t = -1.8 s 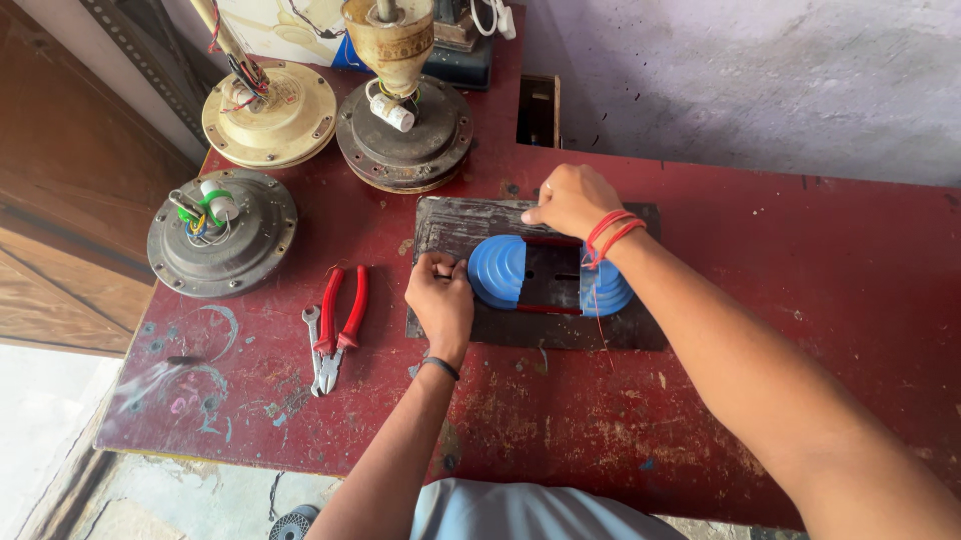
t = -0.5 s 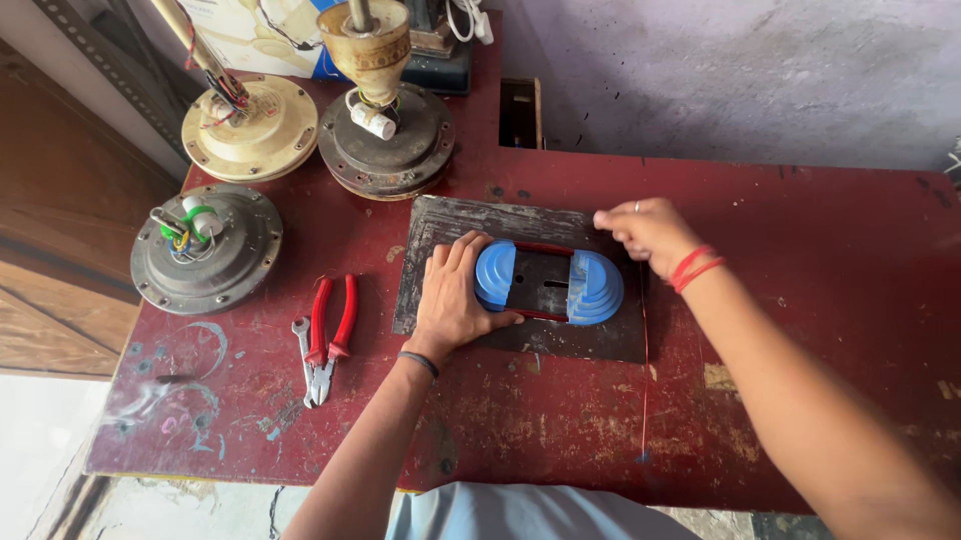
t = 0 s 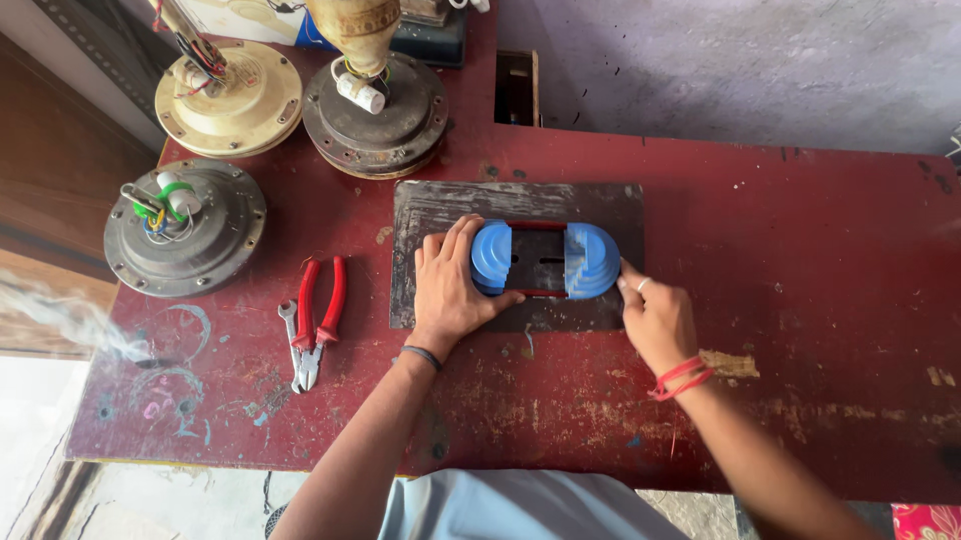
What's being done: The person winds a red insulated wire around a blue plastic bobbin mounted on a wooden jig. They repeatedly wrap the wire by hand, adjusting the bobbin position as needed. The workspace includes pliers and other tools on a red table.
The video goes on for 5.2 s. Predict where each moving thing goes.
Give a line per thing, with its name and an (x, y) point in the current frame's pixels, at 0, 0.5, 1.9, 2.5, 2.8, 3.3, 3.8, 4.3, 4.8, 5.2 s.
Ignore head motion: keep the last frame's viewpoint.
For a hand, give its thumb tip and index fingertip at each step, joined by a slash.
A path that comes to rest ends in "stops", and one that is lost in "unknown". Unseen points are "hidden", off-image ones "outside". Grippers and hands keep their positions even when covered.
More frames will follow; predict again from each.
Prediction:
blue bobbin on dark wooden jig: (536, 260) (539, 258) (545, 259) (542, 256) (542, 254) (522, 257) (522, 257) (522, 257) (542, 271) (559, 260)
thin red insulated wire: (547, 294) (537, 287) (631, 326) (531, 354) (494, 346) (484, 287) (549, 257) (535, 227) (559, 239) (567, 235)
left hand: (518, 302)/(478, 220) (543, 305)/(464, 211) (510, 298)/(472, 215) (490, 303)/(476, 217) (475, 302)/(477, 220) (464, 303)/(478, 302) (436, 261)/(444, 283) (441, 269)/(439, 263) (513, 310)/(466, 224) (522, 303)/(494, 190)
right hand: (628, 283)/(621, 261) (528, 329)/(565, 290) (734, 386)/(693, 372) (676, 261)/(682, 244) (488, 359)/(503, 344) (491, 273)/(504, 269) (454, 228)/(467, 215) (507, 213)/(527, 217) (574, 211)/(577, 214) (580, 228)/(578, 228)

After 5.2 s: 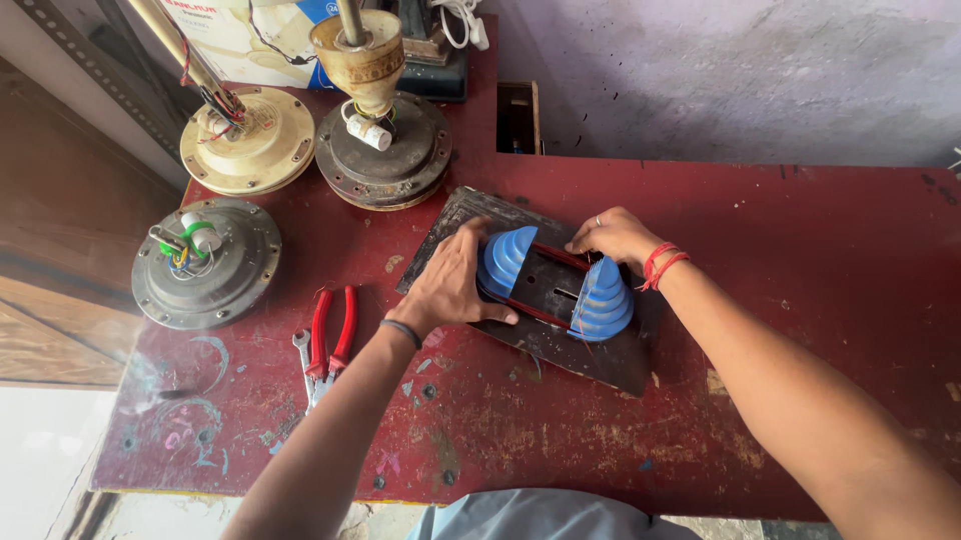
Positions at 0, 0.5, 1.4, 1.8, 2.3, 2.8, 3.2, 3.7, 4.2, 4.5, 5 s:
thin red insulated wire: (562, 256) (570, 261) (654, 297) (688, 362) (623, 289) (552, 309) (544, 305) (545, 304) (544, 308) (511, 339) (524, 353)
left hand: (518, 326)/(486, 218) (518, 328)/(494, 240) (525, 322)/(483, 243) (526, 325)/(487, 245) (522, 318)/(482, 246) (525, 317)/(482, 246) (529, 315)/(472, 245) (514, 354)/(467, 244) (485, 337)/(490, 321) (487, 349)/(502, 340) (475, 341)/(485, 341)
right hand: (573, 249)/(572, 249) (576, 245)/(595, 254) (648, 221)/(633, 200) (629, 246)/(624, 237) (628, 285)/(626, 284) (583, 343)/(582, 342) (485, 397)/(481, 393) (459, 394)/(457, 391) (508, 369)/(507, 367) (516, 354)/(514, 362) (538, 367)/(540, 382)

